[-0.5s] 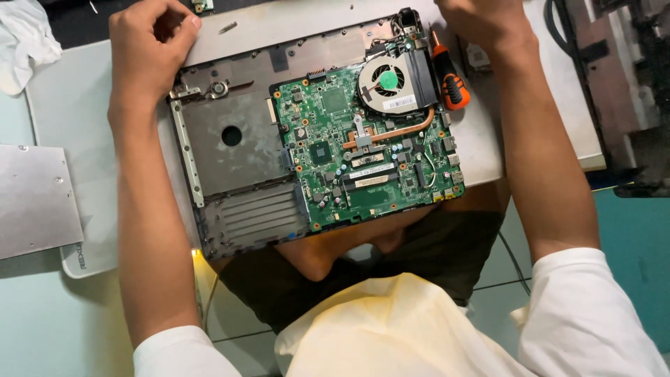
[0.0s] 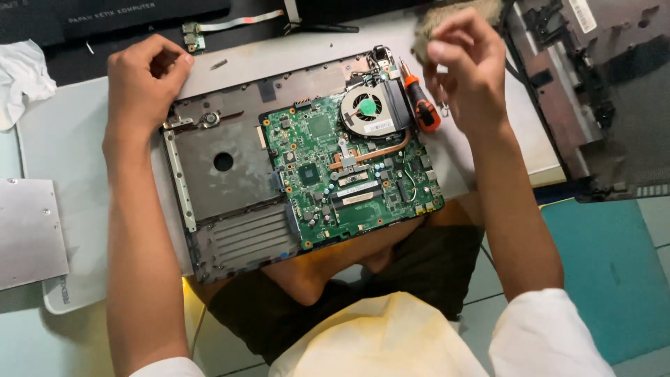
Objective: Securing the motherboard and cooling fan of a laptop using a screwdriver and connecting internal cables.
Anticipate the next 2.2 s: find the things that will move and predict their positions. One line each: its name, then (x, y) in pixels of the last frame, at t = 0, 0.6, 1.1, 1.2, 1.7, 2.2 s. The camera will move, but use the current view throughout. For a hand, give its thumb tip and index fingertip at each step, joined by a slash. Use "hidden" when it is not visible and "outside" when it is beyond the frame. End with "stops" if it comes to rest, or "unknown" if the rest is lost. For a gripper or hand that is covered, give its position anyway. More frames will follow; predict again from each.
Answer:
small wireless network card: (423, 47) (425, 177) (414, 180) stops
left hand: (187, 61)/(185, 61) (188, 63)/(184, 61) (180, 58)/(177, 57) (179, 59)/(177, 56) (180, 58)/(174, 58) (181, 59)/(170, 65)
right hand: (433, 54)/(439, 37) (435, 173)/(435, 168) (421, 176)/(420, 170) (422, 177)/(420, 168) (421, 173)/(418, 165) (424, 172)/(421, 165)

